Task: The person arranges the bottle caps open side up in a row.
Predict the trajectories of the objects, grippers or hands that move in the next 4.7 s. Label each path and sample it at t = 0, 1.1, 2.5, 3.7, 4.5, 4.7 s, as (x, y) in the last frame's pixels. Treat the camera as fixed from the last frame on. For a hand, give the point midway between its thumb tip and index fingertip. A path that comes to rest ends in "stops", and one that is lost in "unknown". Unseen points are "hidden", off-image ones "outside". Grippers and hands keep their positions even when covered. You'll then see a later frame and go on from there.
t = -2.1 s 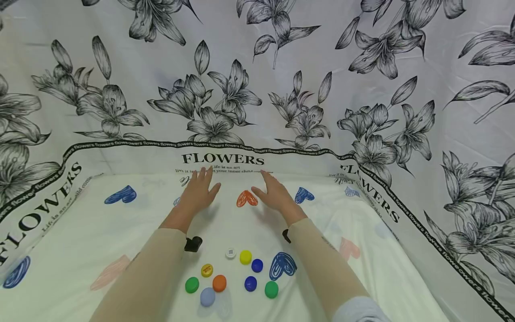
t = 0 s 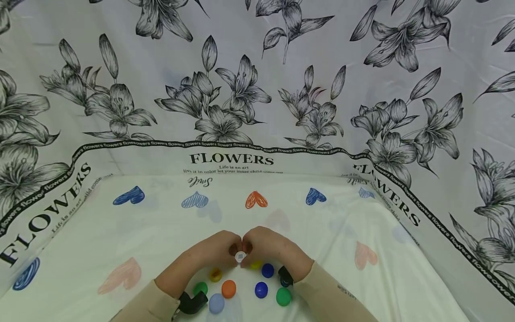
white bottle cap: (240, 257) (242, 229) (246, 218) (246, 222) stops
left hand: (232, 262) (234, 230) (236, 225) (236, 229) (245, 240) (250, 254)
right hand: (236, 262) (238, 230) (244, 221) (245, 224) (246, 232) (249, 252)

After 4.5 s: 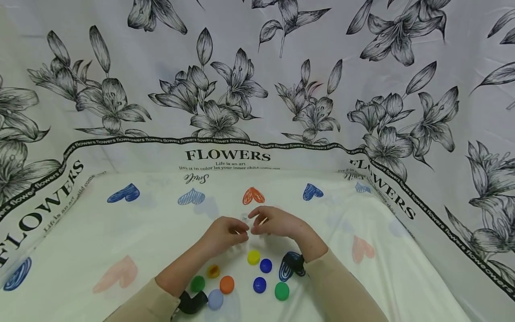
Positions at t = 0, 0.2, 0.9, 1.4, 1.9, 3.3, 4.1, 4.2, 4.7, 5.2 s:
yellow bottle cap: (253, 257) (253, 257) (251, 254) (251, 246) (252, 236) (250, 219) (252, 214) (253, 214) (255, 218) (255, 219)
left hand: (243, 236) (248, 250) (248, 258) (248, 251) (249, 239) (238, 222) (237, 226) (238, 227) (242, 234) (246, 237)
right hand: (243, 228) (247, 248) (250, 261) (248, 253) (249, 244) (249, 218) (250, 216) (250, 217) (252, 222) (253, 222)

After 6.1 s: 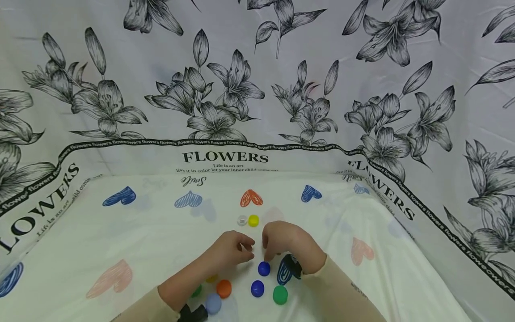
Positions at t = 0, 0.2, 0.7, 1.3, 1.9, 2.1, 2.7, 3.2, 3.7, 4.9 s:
dark blue bottle cap: (264, 268) (264, 268) (260, 268) (258, 248) (250, 224) (246, 219) (238, 212) (236, 215) (231, 216) (229, 222)
left hand: (250, 254) (252, 260) (254, 270) (252, 252) (242, 227) (236, 223) (228, 214) (226, 216) (221, 217) (219, 226)
right hand: (259, 257) (261, 266) (260, 271) (255, 254) (247, 227) (243, 222) (235, 213) (234, 214) (230, 218) (229, 232)

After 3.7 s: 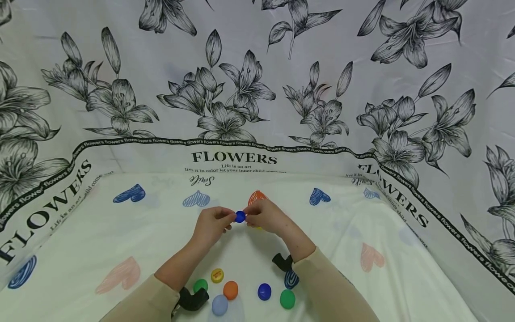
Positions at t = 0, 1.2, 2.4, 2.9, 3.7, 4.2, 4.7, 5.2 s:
dark blue bottle cap: (264, 292) (264, 292) (264, 292) (263, 290) (267, 265) (275, 225) stops
left hand: (230, 217) (227, 227) (252, 260) (255, 296) (262, 272) (267, 225) (267, 222) (268, 231)
right hand: (239, 219) (237, 233) (261, 267) (262, 294) (263, 274) (271, 230) (275, 222) (275, 223)

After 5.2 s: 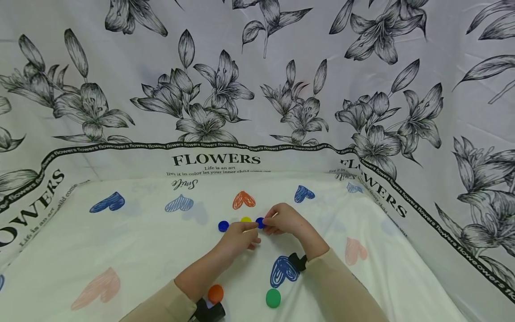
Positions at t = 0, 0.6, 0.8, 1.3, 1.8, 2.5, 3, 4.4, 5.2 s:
green bottle cap: (273, 298) (273, 298) (273, 298) (273, 298) (273, 298) (273, 298) (273, 298) (279, 222) (278, 226)
left hand: (252, 232) (261, 239) (261, 240) (261, 240) (266, 256) (261, 287) (263, 299) (271, 223) (272, 234)
right hand: (259, 223) (257, 225) (257, 225) (257, 224) (270, 245) (275, 294) (268, 305) (277, 226) (277, 225)

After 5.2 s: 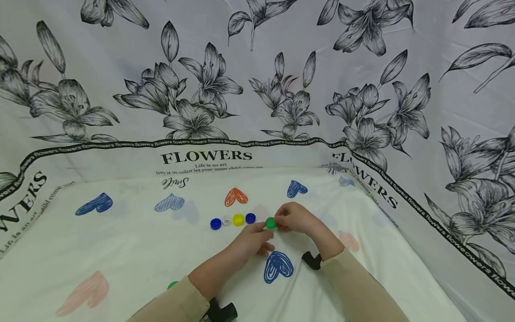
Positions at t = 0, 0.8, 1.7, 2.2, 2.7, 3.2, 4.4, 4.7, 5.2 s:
orange bottle cap: (206, 293) (206, 293) (206, 293) (206, 293) (206, 293) (205, 294) (207, 279) (208, 260) (208, 234)
left hand: (265, 230) (262, 231) (263, 232) (253, 222) (205, 257) (204, 300) (200, 287) (201, 264) (199, 240)
right hand: (270, 221) (266, 220) (265, 215) (259, 211) (219, 260) (211, 296) (205, 285) (204, 265) (205, 238)

